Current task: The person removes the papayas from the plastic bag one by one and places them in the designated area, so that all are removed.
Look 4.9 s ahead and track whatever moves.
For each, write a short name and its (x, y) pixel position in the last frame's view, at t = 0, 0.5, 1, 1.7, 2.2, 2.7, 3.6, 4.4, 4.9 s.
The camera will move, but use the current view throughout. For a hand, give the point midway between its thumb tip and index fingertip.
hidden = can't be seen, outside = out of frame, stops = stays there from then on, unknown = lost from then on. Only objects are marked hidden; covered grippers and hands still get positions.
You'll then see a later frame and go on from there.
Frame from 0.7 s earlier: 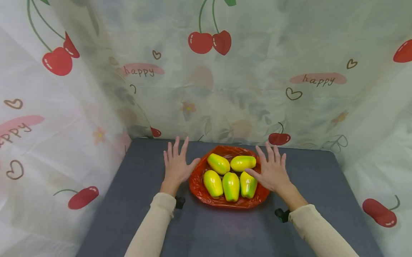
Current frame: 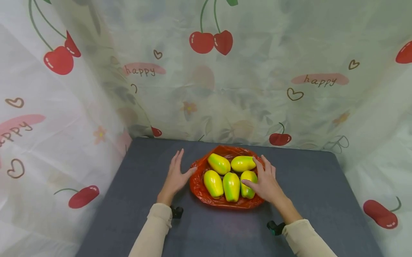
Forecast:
yellow-green papaya: (248, 184) (248, 184) (248, 184) (247, 184) (248, 184) (250, 181) (267, 167) (288, 164) (290, 166)
left hand: (190, 157) (191, 165) (195, 168) (196, 172) stops
right hand: (247, 168) (246, 174) (244, 175) (243, 176) (244, 176) (247, 174) (264, 162) (285, 159) (288, 160)

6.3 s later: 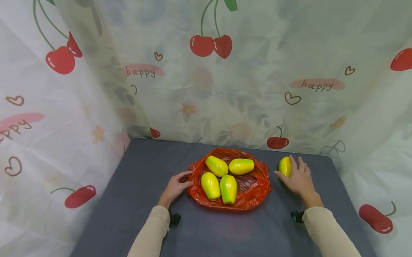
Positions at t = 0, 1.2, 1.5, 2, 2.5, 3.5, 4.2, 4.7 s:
yellow-green papaya: (241, 166) (241, 166) (241, 166) (241, 166) (240, 167) (242, 165) (245, 160) (254, 160)
right hand: (280, 162) (250, 156) (243, 157) (234, 160) (233, 163) (237, 161) (241, 156) (250, 156)

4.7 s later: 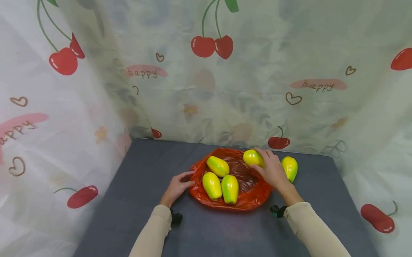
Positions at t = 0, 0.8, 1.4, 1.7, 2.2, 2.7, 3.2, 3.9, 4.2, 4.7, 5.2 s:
yellow-green papaya: (256, 160) (281, 160) (299, 161) (307, 164) (311, 171) (312, 178) (312, 179) stops
right hand: (251, 156) (277, 156) (295, 156) (303, 159) (308, 165) (308, 171) (308, 174) (310, 169) (304, 164) (284, 160) (265, 161)

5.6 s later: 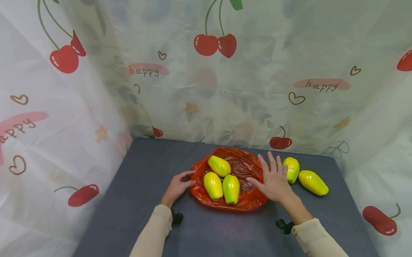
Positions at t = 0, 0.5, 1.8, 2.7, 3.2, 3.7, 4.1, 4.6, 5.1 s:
yellow-green papaya: (231, 188) (231, 188) (230, 189) (233, 185) (243, 182) (257, 180) (271, 181) (284, 186) (286, 193)
right hand: (252, 165) (236, 174) (225, 184) (229, 179) (237, 177) (252, 175) (266, 175) (280, 180) (280, 187)

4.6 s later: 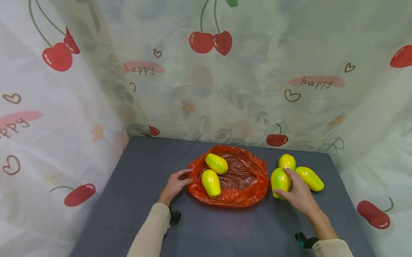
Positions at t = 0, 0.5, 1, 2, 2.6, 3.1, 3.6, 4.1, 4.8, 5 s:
yellow-green papaya: (281, 183) (282, 189) (282, 193) stops
right hand: (276, 177) (277, 184) (276, 187) (279, 180) (269, 170) (252, 170) (235, 173) unknown

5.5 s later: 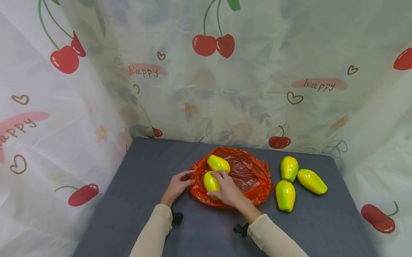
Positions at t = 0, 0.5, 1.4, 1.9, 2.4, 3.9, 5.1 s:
yellow-green papaya: (213, 185) (213, 184) (220, 181) (237, 178) (255, 174) (306, 184) (303, 195)
right hand: (209, 180) (210, 181) (217, 177) (234, 175) (251, 172) (301, 180) (299, 190)

